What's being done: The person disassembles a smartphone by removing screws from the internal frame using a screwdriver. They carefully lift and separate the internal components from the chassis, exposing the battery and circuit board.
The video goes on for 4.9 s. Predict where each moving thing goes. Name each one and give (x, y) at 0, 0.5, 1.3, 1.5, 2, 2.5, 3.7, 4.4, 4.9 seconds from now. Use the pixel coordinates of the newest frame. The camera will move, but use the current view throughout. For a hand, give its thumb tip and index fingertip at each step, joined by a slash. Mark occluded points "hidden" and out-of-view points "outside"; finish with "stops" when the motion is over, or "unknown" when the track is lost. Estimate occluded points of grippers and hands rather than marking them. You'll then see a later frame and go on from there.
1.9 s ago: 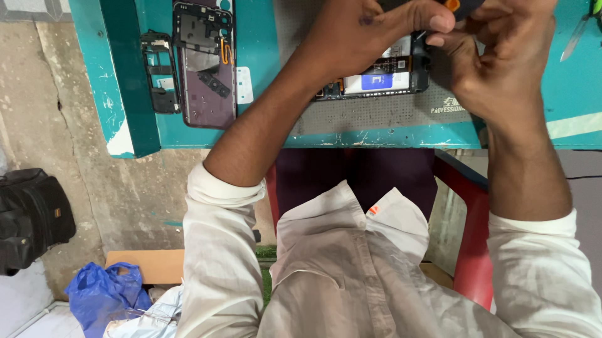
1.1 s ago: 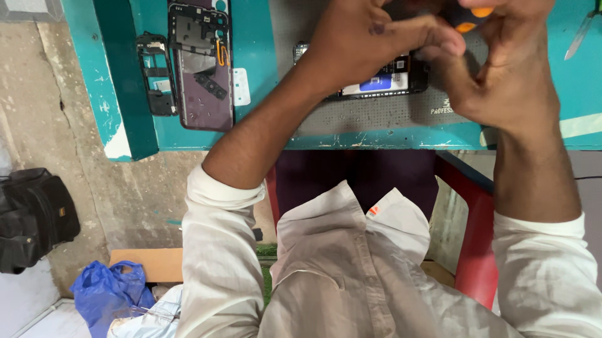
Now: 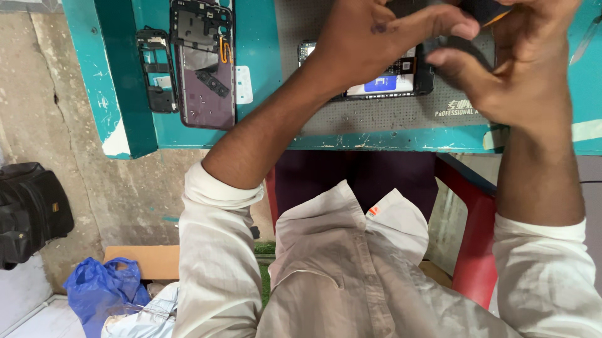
black and orange screwdriver: (487, 13) (478, 16) (471, 21) (473, 21) hidden hidden hidden (469, 30) (478, 21)
left hand: (442, 20)/(451, 14) (404, 2)/(402, 6) (420, 39)/(419, 37) (418, 42)/(423, 37) (421, 41)/(425, 33) (423, 40)/(420, 35) (380, 69)/(381, 73) (360, 101)/(359, 102) (394, 70)/(413, 26)
right hand: (451, 40)/outside (454, 41)/outside (440, 47)/outside (455, 48)/outside (470, 51)/(522, 10) (472, 50)/(518, 17) (483, 27)/(481, 34) (461, 35)/(463, 39) (473, 37)/(497, 32)

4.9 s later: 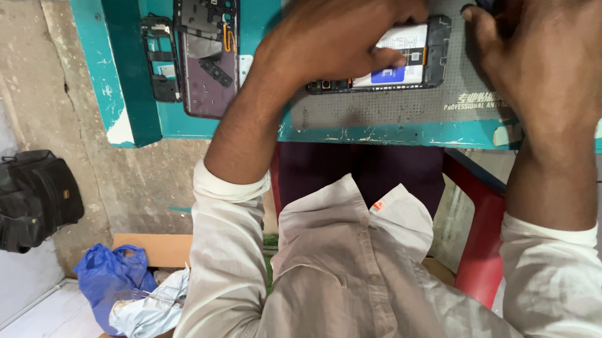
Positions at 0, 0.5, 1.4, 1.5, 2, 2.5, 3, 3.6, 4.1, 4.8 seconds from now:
black and orange screwdriver: (483, 5) (460, 5) (460, 5) (460, 5) (460, 5) (460, 5) (460, 5) (460, 5) (460, 5) hidden
opened smartphone chassis with battery: (378, 54) (376, 55) outside outside outside outside outside (440, 5) outside (374, 3)
small black plastic speaker cover: (437, 51) (437, 51) outside (532, 15) (447, 33) (461, 25) (464, 21) (491, 32) outside (449, 38)
left hand: (398, 61)/(418, 14) (382, 80)/(414, 21) (395, 42)/outside (385, 48)/outside outside outside outside (434, 26)/outside (359, 18)/outside (308, 22)/outside
right hand: (483, 26)/(508, 21) (467, 41)/(512, 12) outside (551, 6)/(499, 12) (448, 54)/outside (469, 39)/(472, 31) (471, 39)/(475, 26) (515, 9)/outside outside (482, 5)/(472, 2)

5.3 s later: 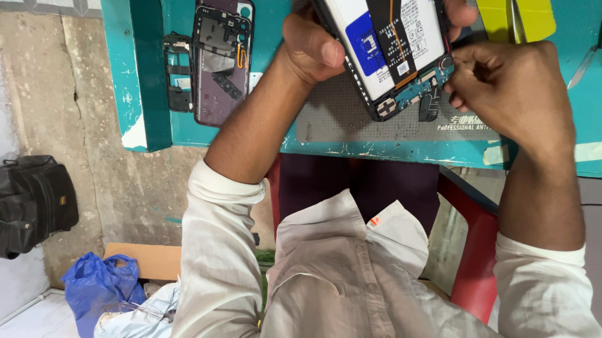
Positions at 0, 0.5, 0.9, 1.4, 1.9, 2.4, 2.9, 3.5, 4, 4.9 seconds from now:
opened smartphone chassis with battery: (388, 38) (392, 35) (438, 17) (449, 7) outside outside outside stops
left hand: (333, 59)/(436, 8) (336, 62)/(438, 1) (380, 12)/(399, 7) (431, 11)/(409, 25) (431, 21)/outside (432, 7)/outside outside outside outside outside
right hand: (457, 64)/(450, 67) (477, 77)/(451, 62) (450, 70)/(446, 48) (453, 52)/(455, 34) (455, 51)/(454, 40) (456, 45)/(441, 50) (469, 48)/(439, 47) (457, 51)/(429, 56) stops

